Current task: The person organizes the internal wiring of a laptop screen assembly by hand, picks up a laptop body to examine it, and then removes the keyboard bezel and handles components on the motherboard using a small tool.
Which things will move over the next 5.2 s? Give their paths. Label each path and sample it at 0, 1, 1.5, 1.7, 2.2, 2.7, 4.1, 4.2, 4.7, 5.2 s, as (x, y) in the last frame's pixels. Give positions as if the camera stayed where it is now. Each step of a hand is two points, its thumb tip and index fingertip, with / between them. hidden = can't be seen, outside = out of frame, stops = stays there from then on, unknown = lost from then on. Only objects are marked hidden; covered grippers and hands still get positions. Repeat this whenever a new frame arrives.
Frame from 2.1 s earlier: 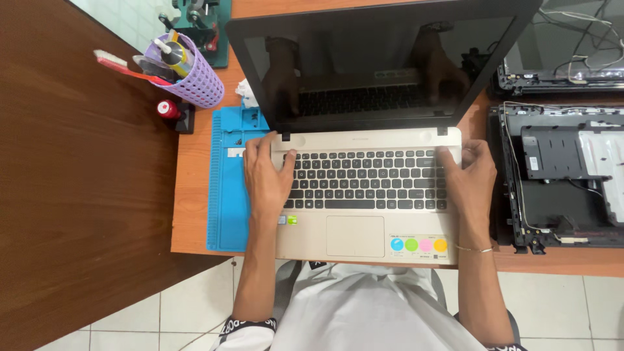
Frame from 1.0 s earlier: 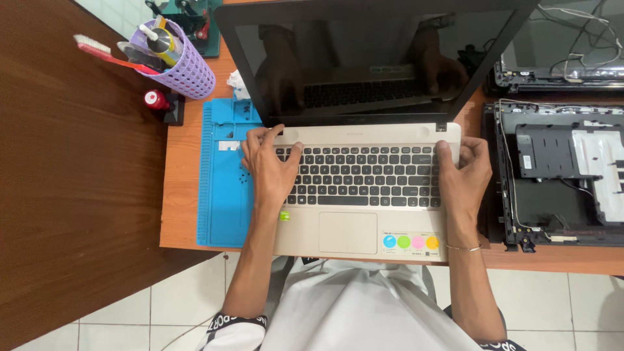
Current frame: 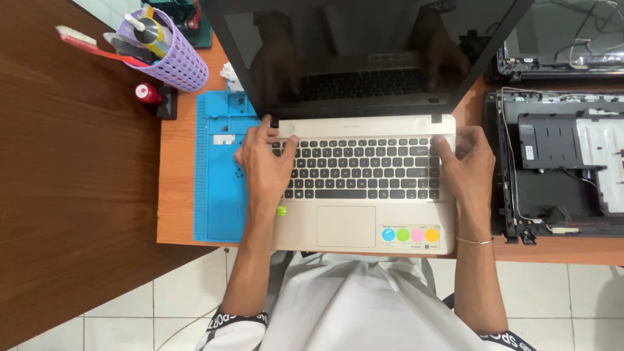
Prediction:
gold keyboard bezel with black underside: (359, 183) (358, 184) (352, 182) (347, 182) (345, 180) (348, 178) (361, 187) (361, 187) (358, 189) (353, 185)
left hand: (295, 139)/(271, 117) (286, 153)/(262, 144) (370, 149)/(364, 115) (400, 141)/(384, 118) (406, 147)/(389, 111) (400, 146)/(383, 120) (464, 204)/(455, 199) (464, 206)/(455, 199) (439, 258)/(449, 215) (416, 264)/(453, 219)
right hand: (438, 138)/(453, 135) (437, 134)/(451, 140) (450, 143)/(448, 144) (445, 145)/(443, 144) (434, 143)/(440, 144) (445, 152)/(444, 167) (422, 277)/(457, 220) (421, 275)/(456, 221) (417, 272)/(454, 225) (422, 266)/(450, 233)

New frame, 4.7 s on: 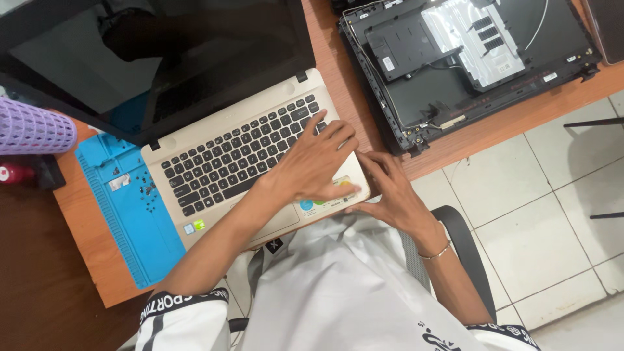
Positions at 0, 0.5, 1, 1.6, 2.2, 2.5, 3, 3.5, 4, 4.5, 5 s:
left hand: (356, 191)/(349, 147) (343, 206)/(355, 149) (275, 200)/(255, 171) (179, 189)/(145, 181) (175, 146)/(132, 148) (177, 145)/(145, 137) (180, 128)/(154, 133) (195, 129)/(170, 118) (234, 120)/(191, 114) stops
right hand: (349, 214)/(360, 154) (352, 205)/(359, 163) (352, 187)/(347, 145) (303, 84)/(324, 68) (305, 72)/(323, 63) (308, 66)/(321, 63) (305, 66)/(320, 59) (309, 68)/(320, 60) (304, 72)/(317, 61) (306, 74)/(314, 60) (306, 75)/(308, 68)

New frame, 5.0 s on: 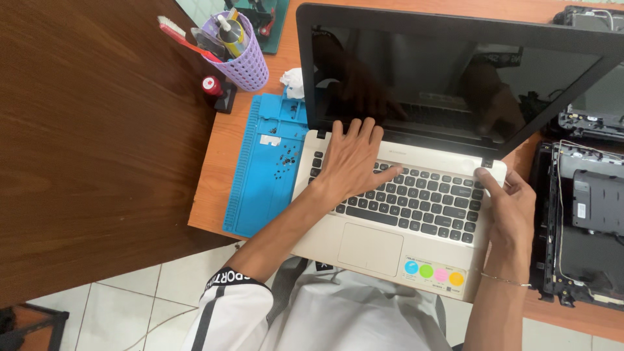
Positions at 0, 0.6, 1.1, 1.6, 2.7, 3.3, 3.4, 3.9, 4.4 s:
gold keyboard bezel with black underside: (390, 210) (391, 209) (393, 204) (395, 205) (396, 253) (387, 237) (384, 235) (388, 220) (387, 216)
left hand: (400, 169)/(369, 138) (390, 163)/(373, 129) (312, 177)/(304, 168) (300, 171)/(297, 163) (242, 263)/(251, 223) (270, 241)/(279, 202) (276, 231)/(280, 202) (293, 209)/(289, 185) (293, 201)/(291, 180)
right hand: (481, 173)/(483, 167) (484, 171)/(487, 162) (486, 189)/(482, 169) (508, 193)/(501, 174) (549, 320)/(574, 271) (487, 286)/(497, 241) (481, 282)/(494, 242) (486, 252)/(500, 230) (482, 243)/(498, 226)

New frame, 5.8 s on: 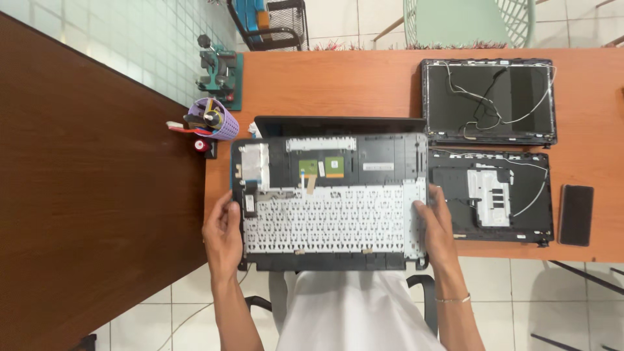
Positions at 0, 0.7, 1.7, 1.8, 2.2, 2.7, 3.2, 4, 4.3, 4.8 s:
gold keyboard bezel with black underside: (330, 202) (320, 14) (322, 89) (323, 88) (322, 81) (324, 79) (323, 78) (322, 72) (323, 65) (323, 65)
open laptop with black screen: (339, 125) (339, 125) (339, 125) (339, 125) (339, 125) (339, 125) (339, 125) (339, 125) (339, 125) (325, 165)
left hand: (235, 205)/(235, 193) (215, 22)/(216, 6) (263, 92)/(262, 89) (264, 92)/(262, 89) (265, 79)/(263, 80) (266, 78)/(263, 78) (265, 81)/(264, 79) (263, 76)/(263, 76) (236, 62)/(251, 80) (242, 85)/(252, 91)
right hand: (419, 204)/(417, 190) (418, 19)/outside (377, 96)/(384, 81) (377, 94)/(384, 79) (378, 91)/(384, 74) (382, 91)/(384, 76) (380, 89)/(383, 77) (375, 83)/(380, 72) (393, 74)/(380, 85) (406, 88)/(397, 91)

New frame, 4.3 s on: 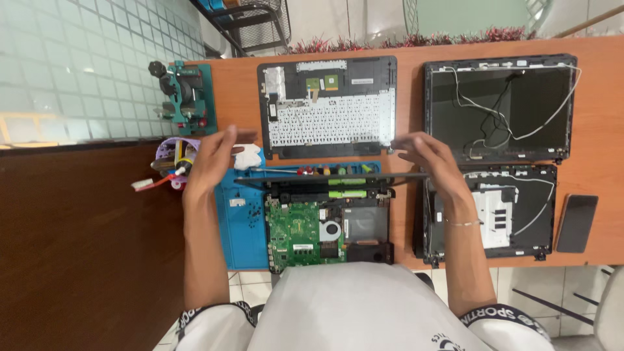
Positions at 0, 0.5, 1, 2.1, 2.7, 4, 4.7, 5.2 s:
open laptop with black screen: (329, 199) (333, 191) (335, 183) (335, 166) stops
left hand: (233, 127)/(251, 133) (246, 179)/(256, 173) (241, 176)/(246, 185) (256, 196)/(257, 173) (253, 197)/(257, 173) (290, 212)/(294, 206) (296, 212)/(299, 206) (297, 212)/(300, 207)
right hand: (415, 138)/(399, 141) (431, 171)/(420, 168) (423, 184)/(416, 175) (426, 212)/(412, 181) (424, 208)/(410, 177) (351, 227)/(350, 217) (326, 221)/(318, 210) (336, 220)/(326, 212)

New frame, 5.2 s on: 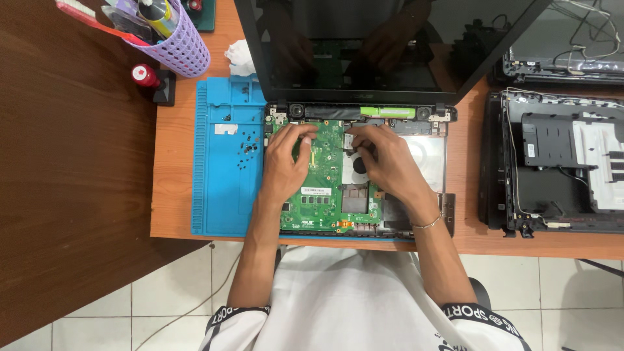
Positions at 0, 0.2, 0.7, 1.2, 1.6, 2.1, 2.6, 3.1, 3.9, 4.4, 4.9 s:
left hand: (308, 139)/(314, 129) (307, 139)/(314, 129) (307, 137)/(312, 129) (307, 138)/(313, 130) (307, 138)/(312, 130) (308, 139)/(313, 132) (309, 141)/(316, 134) (310, 142)/(317, 136) (294, 154)/(285, 166) (269, 165)/(262, 175) (241, 35)/(225, 1)
right hand: (362, 151)/(350, 133) (352, 156)/(345, 135) (344, 154)/(338, 125) (342, 150)/(333, 119) (342, 152)/(334, 114) (365, 148)/(363, 115) (368, 179)/(368, 153) (361, 191)/(371, 157) (363, 175)/(364, 160) (359, 162)/(361, 148) (539, 60)/(556, 34)

